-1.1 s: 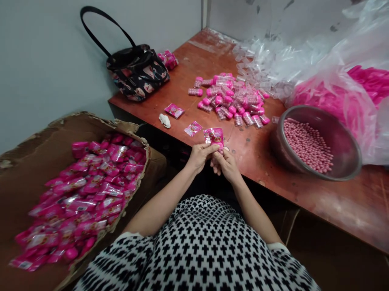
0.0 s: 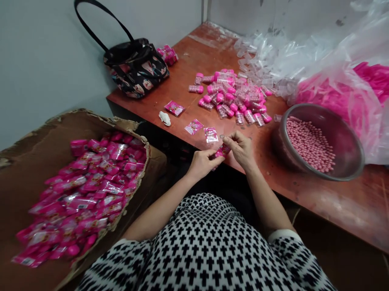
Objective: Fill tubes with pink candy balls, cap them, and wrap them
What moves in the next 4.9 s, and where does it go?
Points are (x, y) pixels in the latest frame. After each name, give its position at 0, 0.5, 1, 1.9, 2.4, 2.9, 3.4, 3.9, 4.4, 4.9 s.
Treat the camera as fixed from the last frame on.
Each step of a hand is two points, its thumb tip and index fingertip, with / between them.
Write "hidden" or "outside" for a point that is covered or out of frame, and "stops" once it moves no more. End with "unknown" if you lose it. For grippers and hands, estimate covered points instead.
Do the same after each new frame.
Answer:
pink printed wrapper sleeve: (219, 153) (213, 136) (213, 138) (214, 139) (195, 144) hidden hidden hidden hidden hidden
candy tube with pink cap: (224, 150) (215, 154) (217, 156) (217, 152) (201, 151) hidden hidden hidden hidden hidden
pink printed wrapper sleeve: (211, 135) (211, 135) (211, 135) (211, 135) (211, 135) (211, 135) (211, 135) (215, 135) (217, 142) (208, 146)
left hand: (225, 158)/(221, 161) (212, 140)/(216, 147) (217, 146)/(217, 150) (220, 147)/(219, 152) (204, 153)/(206, 156) (154, 125)/(149, 119) (177, 120)/(171, 114) (212, 140)/(213, 136) (216, 143)/(215, 146) (208, 138)/(206, 142)
right hand: (224, 138)/(226, 142) (217, 157)/(217, 154) (219, 156)/(220, 156) (220, 154)/(221, 154) (206, 155)/(208, 154) (190, 156)/(191, 156) (205, 157)/(205, 159) (223, 138)/(224, 137) (221, 130)/(223, 128) (238, 123)/(245, 122)

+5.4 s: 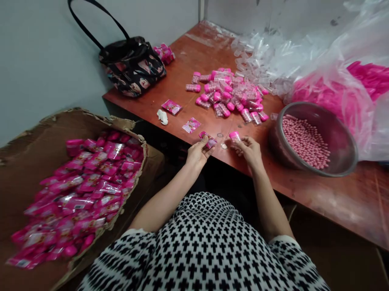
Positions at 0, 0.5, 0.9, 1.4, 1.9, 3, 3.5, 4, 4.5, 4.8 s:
pink printed wrapper sleeve: (208, 141) (213, 137) (214, 136) (221, 131) (222, 133) (219, 135) (218, 137) (219, 137) (218, 141) (215, 144)
candy tube with pink cap: (236, 142) (225, 150) (223, 151) (224, 147) (224, 149) (221, 151) (220, 151) (222, 150) (221, 155) (219, 158)
left hand: (208, 136)/(207, 138) (213, 136)/(212, 138) (216, 135)/(215, 139) (225, 138)/(223, 143) (227, 139)/(225, 145) (223, 140)/(222, 146) (224, 143)/(223, 149) (222, 144)/(223, 150) (224, 145)/(223, 153) (222, 149)/(220, 154)
right hand: (236, 141)/(238, 142) (224, 153)/(229, 150) (222, 152)/(227, 149) (223, 151)/(227, 149) (223, 151)/(228, 150) (222, 152)/(225, 151) (221, 155)/(225, 152) (223, 153)/(224, 152) (222, 153)/(224, 153) (222, 157)/(222, 153)

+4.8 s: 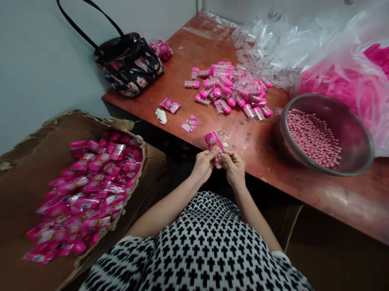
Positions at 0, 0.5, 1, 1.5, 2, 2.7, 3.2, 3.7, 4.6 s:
pink printed wrapper sleeve: (214, 143) (187, 143) hidden hidden hidden hidden hidden hidden hidden
candy tube with pink cap: (218, 158) (194, 150) hidden hidden hidden hidden hidden hidden hidden
pink printed wrapper sleeve: (191, 124) (191, 124) (191, 124) (195, 132) (186, 145) (183, 140) (184, 139) (191, 137) (196, 134)
candy tube with pink cap: hidden hidden hidden hidden hidden (227, 124) (223, 121) (203, 150) (206, 150)
pink tube cap: hidden hidden hidden hidden hidden (228, 118) (220, 118) (203, 143) (206, 144)
left hand: (221, 148)/(220, 154) (188, 149)/(194, 149) (189, 129)/(189, 124) (190, 135)/(190, 130) (189, 146)/(188, 149) (184, 144)/(184, 144) (185, 138)/(186, 140) (192, 135)/(194, 139) (199, 135)/(200, 142)
right hand: (222, 156)/(222, 152) (200, 154)/(205, 153) (203, 150)/(205, 154) (193, 130)/(198, 121) (204, 118)/(206, 118) (241, 118)/(237, 114) (221, 124)/(227, 123) (203, 151)/(207, 150) (207, 151)/(209, 149)

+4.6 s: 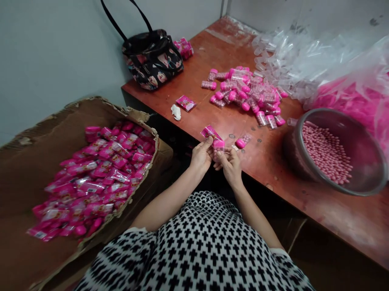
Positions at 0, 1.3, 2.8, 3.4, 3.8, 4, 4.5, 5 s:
pink printed wrapper sleeve: (211, 134) (222, 141) (217, 138) (231, 124) (257, 118) (260, 118) (266, 124) (266, 124)
candy tube with pink cap: (219, 151) (219, 157) (219, 149) (209, 141) (220, 130) (221, 128) (220, 127) (223, 141)
pink tube cap: (219, 145) hidden hidden hidden (240, 129) stops
left hand: (213, 135)/(213, 142) (227, 151)/(224, 156) (221, 152)/(222, 146) (209, 142)/(210, 137) (223, 130)/(225, 126) (223, 130)/(225, 124) (221, 129)/(222, 122) (223, 143)/(226, 137)
right hand: (219, 152)/(221, 150) (232, 149)/(232, 146) (230, 151)/(227, 148) (231, 125)/(227, 125) (246, 117)/(244, 118) (250, 119)/(247, 119) (245, 128)/(243, 127) (236, 137)/(232, 130)

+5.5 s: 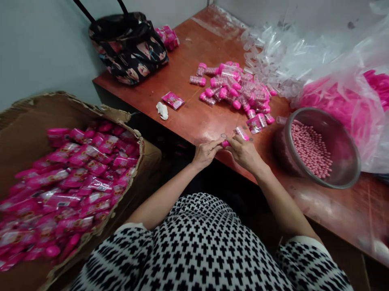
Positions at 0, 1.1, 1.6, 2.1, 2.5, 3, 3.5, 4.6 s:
pink printed wrapper sleeve: (257, 124) (256, 123) (259, 130) (223, 150) (209, 149) (203, 143) (207, 141) (223, 141)
candy tube with pink cap: (223, 146) (226, 137) (227, 141) (230, 142) (228, 141) (217, 162) (219, 159) (224, 160)
pink tube cap: (226, 144) (229, 134) (229, 138) (231, 139) (229, 137) (218, 156) (220, 153) (228, 151)
left hand: (221, 147)/(226, 140) (225, 140)/(223, 140) (227, 142)/(228, 137) unknown
right hand: (226, 146)/(224, 139) (258, 128)/(261, 123) (263, 136)/(265, 130) (229, 157)/(231, 149) (226, 146)/(230, 135) (217, 164)/(216, 159) (219, 160)/(218, 157) (224, 159)/(224, 158)

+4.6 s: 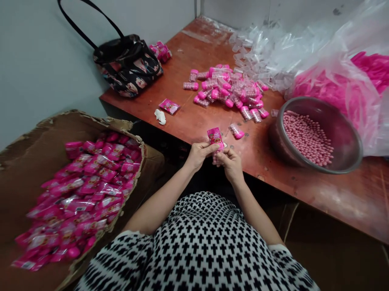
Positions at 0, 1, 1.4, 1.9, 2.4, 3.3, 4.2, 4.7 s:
pink printed wrapper sleeve: (215, 137) (212, 140) (217, 145) (118, 141) hidden hidden hidden hidden
candy tube with pink cap: (219, 155) (216, 155) (219, 155) (125, 144) hidden hidden hidden hidden
small stack of pink wrappers: (169, 106) (169, 106) (169, 106) (169, 106) (169, 107) (197, 122) (200, 122) (197, 120)
left hand: (220, 146)/(218, 150) (218, 146)/(217, 150) (222, 151)/(219, 156) (134, 144)/(151, 139) (164, 101)/(159, 99) (162, 114)/(162, 113) (201, 125)/(204, 123) unknown
right hand: (218, 154)/(219, 153) (217, 160)/(219, 156) (219, 157)/(223, 155) (205, 156)/(209, 157) (214, 151)/(216, 156) (217, 151)/(217, 156) (217, 139)/(218, 141) (214, 126)/(219, 121)

